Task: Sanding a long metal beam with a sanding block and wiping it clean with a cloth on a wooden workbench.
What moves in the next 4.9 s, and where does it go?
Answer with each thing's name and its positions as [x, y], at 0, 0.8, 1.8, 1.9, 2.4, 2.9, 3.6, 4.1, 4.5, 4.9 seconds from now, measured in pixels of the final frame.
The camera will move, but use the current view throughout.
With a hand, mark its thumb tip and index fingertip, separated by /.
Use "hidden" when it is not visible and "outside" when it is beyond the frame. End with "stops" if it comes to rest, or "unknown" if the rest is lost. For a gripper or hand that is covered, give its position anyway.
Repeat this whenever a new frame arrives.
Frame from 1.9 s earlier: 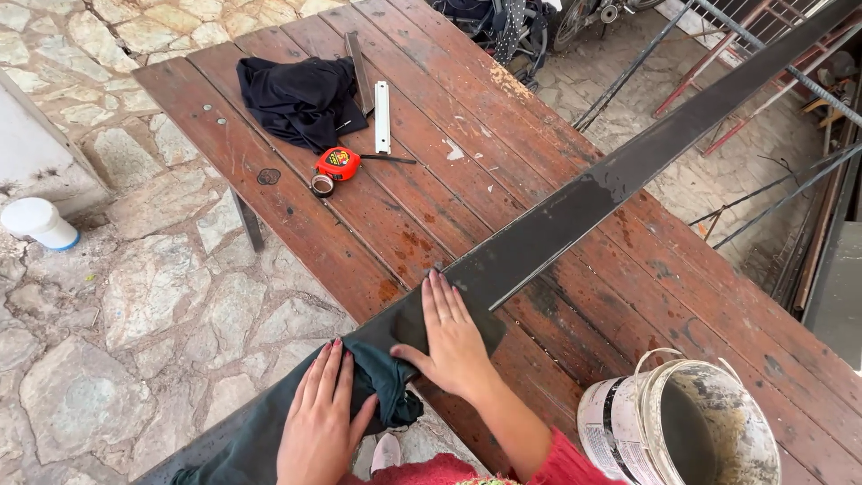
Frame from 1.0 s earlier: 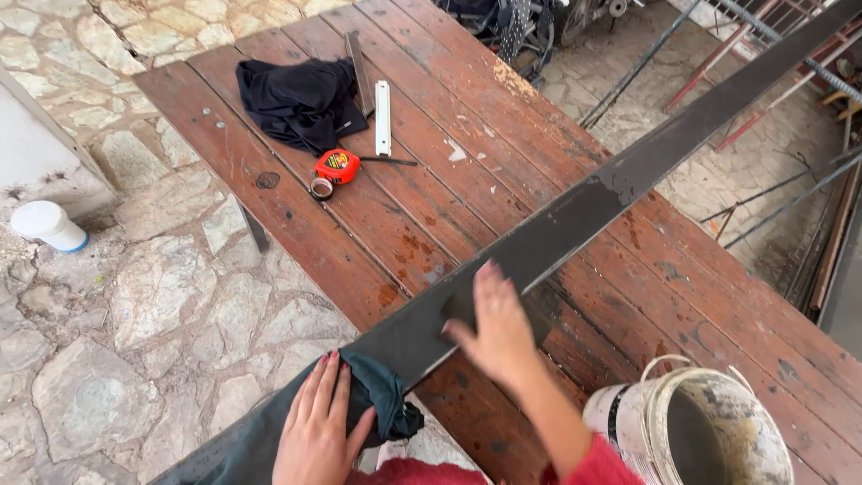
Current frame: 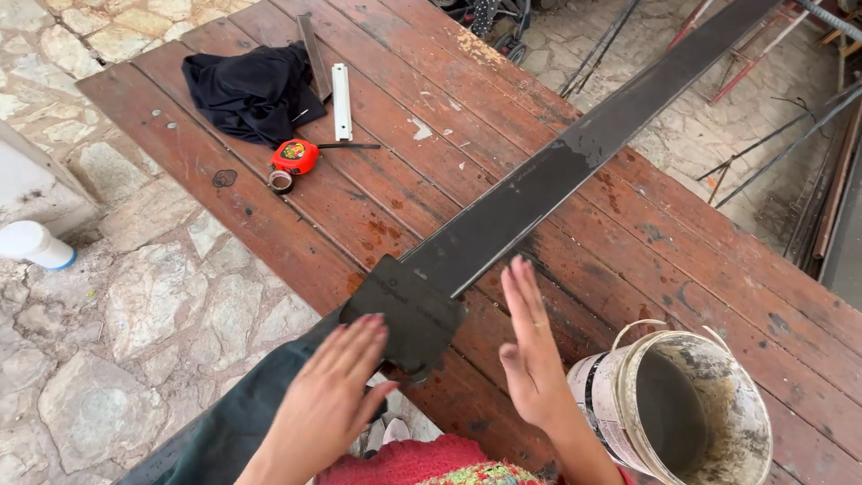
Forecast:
dark sandpaper sheet: [405, 315] [458, 235] [480, 227] [450, 245] [443, 253] [417, 273] [419, 279] [441, 248] [457, 238] [468, 248]
left hand: [392, 384]/[381, 328] [481, 294]/[481, 217] [486, 289]/[499, 219] [454, 317]/[473, 240] [442, 324]/[466, 246] [421, 348]/[445, 259] [429, 354]/[446, 262] [449, 326]/[459, 241] [470, 306]/[475, 229] [480, 308]/[491, 231]
right hand: [505, 342]/[505, 273] [672, 371]/[692, 338] [681, 362]/[693, 348] [684, 364]/[695, 349] [682, 366]/[709, 355] [680, 361]/[716, 355] [684, 366]/[727, 359] [680, 363]/[722, 359] [676, 330]/[720, 322] [674, 332]/[705, 317]

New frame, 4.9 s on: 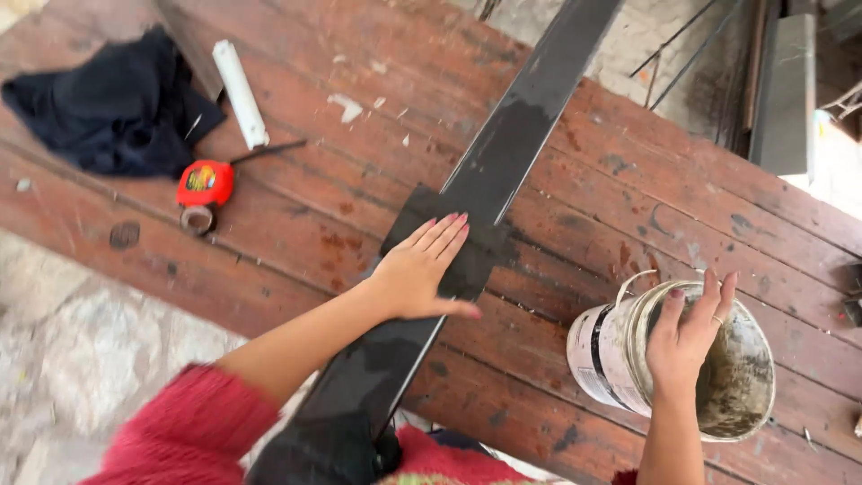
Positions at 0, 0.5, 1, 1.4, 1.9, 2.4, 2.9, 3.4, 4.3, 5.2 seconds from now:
dark sandpaper sheet: [444, 244] [454, 202] [486, 162] [506, 124] [435, 231] [508, 107] [499, 123] [492, 131] [491, 124] [473, 165]
left hand: [474, 310]/[464, 217] [487, 264]/[476, 181] [514, 231]/[499, 151] [539, 177]/[521, 109] [466, 313]/[463, 210] [534, 171]/[518, 98] [524, 192]/[510, 115] [521, 200]/[508, 118] [517, 189]/[505, 111] [500, 227]/[496, 141]
right hand: [680, 288]/[706, 263] [674, 293]/[718, 263] [660, 290]/[699, 255] [642, 291]/[673, 251] [636, 299]/[664, 257] [638, 294]/[669, 254] [642, 297]/[674, 255] [650, 299]/[681, 259] [657, 294]/[692, 254] [688, 294]/[725, 267]

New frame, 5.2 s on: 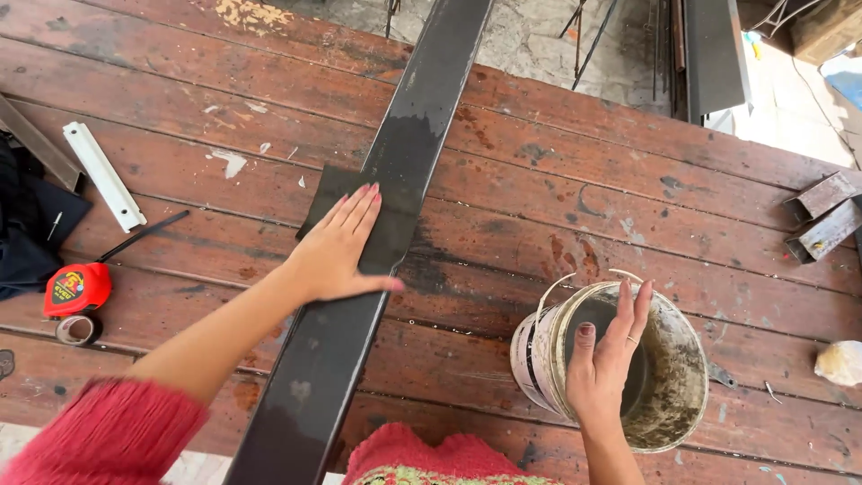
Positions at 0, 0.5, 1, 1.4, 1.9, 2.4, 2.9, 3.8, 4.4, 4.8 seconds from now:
dark sandpaper sheet: [357, 220] [340, 246] [343, 248] [351, 233] [340, 297] [326, 305] [315, 331] [294, 395] [281, 411] [289, 421]
left hand: [400, 278]/[378, 187] [389, 313]/[365, 222] [392, 323]/[363, 232] [399, 300]/[370, 214] [385, 361]/[360, 263] [375, 378]/[345, 280] [368, 408]/[335, 303] [347, 484]/[320, 370] [331, 477]/[309, 389] [334, 473]/[314, 387]
right hand: [586, 326]/[624, 283] [582, 327]/[618, 286] [578, 328]/[617, 289] [590, 330]/[629, 293] [596, 340]/[636, 294] [579, 337]/[615, 293] [585, 336]/[615, 293] [525, 331]/[555, 297] outside outside

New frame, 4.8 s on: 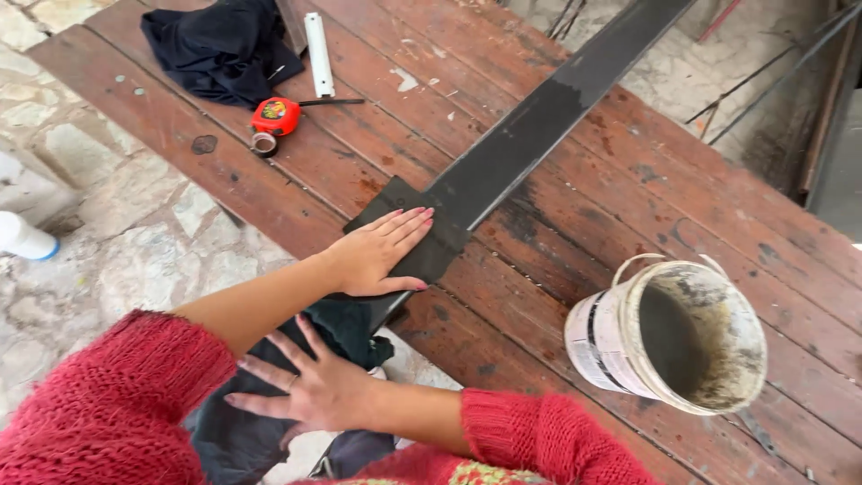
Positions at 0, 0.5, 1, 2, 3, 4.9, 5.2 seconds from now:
dark sandpaper sheet: [407, 236] [400, 236] [402, 230] [387, 265] [313, 348] [513, 144] [488, 180]
dark teal cloth: [280, 391] [560, 291] [552, 67] [497, 130] [439, 309] [672, 286] [670, 302]
left hand: [422, 288]/[432, 222] [416, 297]/[425, 225] [424, 312]/[428, 216] [410, 354]/[414, 250] [350, 428]/[342, 327] [527, 203]/[534, 136] [487, 258]/[513, 168]
right hand: [280, 444]/[234, 402] [608, 294]/[575, 278] [541, 76]/[562, 82] [480, 138]/[502, 123] [493, 250]/[444, 244] [698, 348]/[681, 348] [692, 367]/[675, 369]

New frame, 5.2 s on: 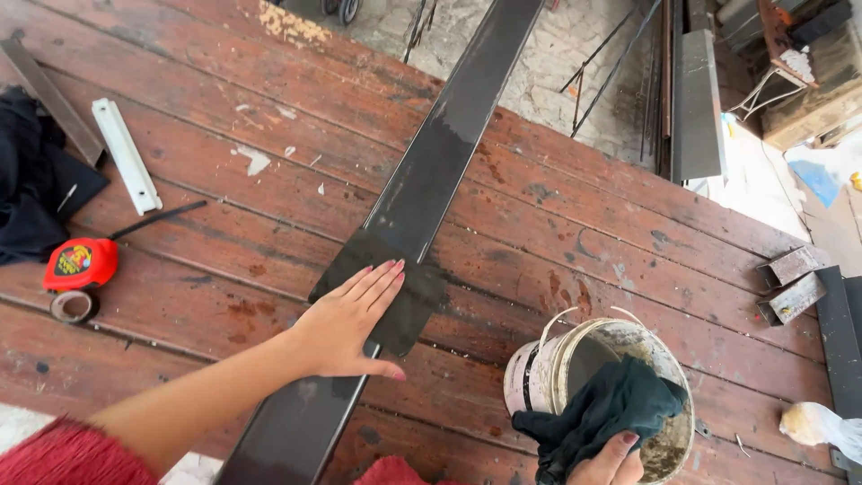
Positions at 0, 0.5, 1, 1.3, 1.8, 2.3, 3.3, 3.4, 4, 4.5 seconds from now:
dark sandpaper sheet: [379, 291] [409, 268] [432, 220] [341, 381] [380, 267] [297, 430] [311, 380] [296, 453] [337, 324] [318, 345]
dark teal cloth: [603, 415] [605, 417] [609, 411] [600, 412] [611, 422] [591, 413] [583, 407] [584, 402] [586, 401] [578, 403]
left hand: [402, 380]/[402, 275] [433, 337]/[433, 245] [468, 278]/[452, 196] [373, 463]/[373, 361] [419, 332]/[398, 244] outside/[319, 393] [361, 455]/[335, 352] outside/[325, 427] [382, 396]/[357, 297] [365, 428]/[341, 321]
right hand: [633, 429]/[617, 421] [591, 431]/[627, 435] [610, 431]/[635, 429] [623, 427]/[624, 409] [638, 442]/[638, 405] [623, 419]/[599, 401] [611, 400]/[595, 396] [605, 403]/[597, 393] [604, 403]/[584, 416] [593, 402]/[586, 395]

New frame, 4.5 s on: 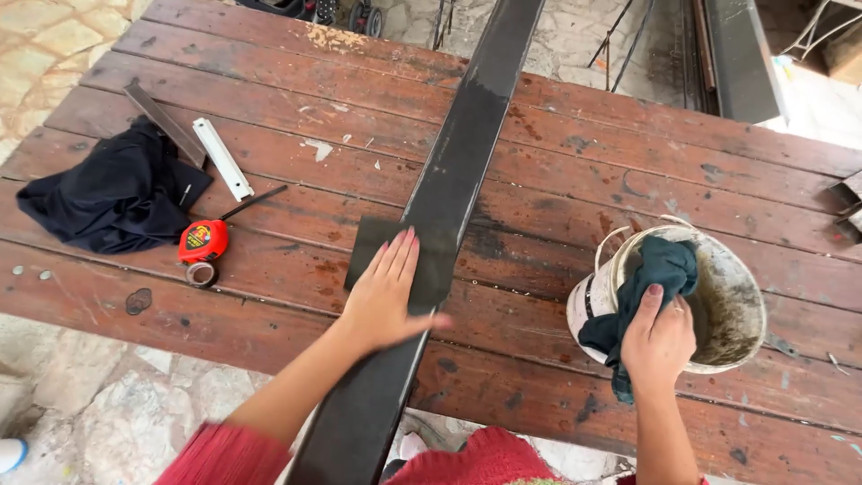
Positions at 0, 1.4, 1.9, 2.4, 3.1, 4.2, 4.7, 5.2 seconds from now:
dark sandpaper sheet: [400, 263] [379, 333] [368, 358] [386, 388] [420, 315] [393, 291] [409, 250] [412, 269]
left hand: [448, 330]/[417, 242] [427, 406]/[398, 309] [415, 440]/[389, 338] [429, 476]/[412, 366] [453, 377]/[439, 290] [437, 359]/[409, 268] [460, 306]/[418, 227] [463, 327]/[420, 245]
right hand: [657, 291]/[650, 294] [660, 299]/[645, 311] [663, 298]/[651, 330] [660, 301]/[650, 338] [658, 298]/[643, 327] [652, 299]/[641, 298] [651, 300]/[647, 291] [645, 300]/[641, 289]

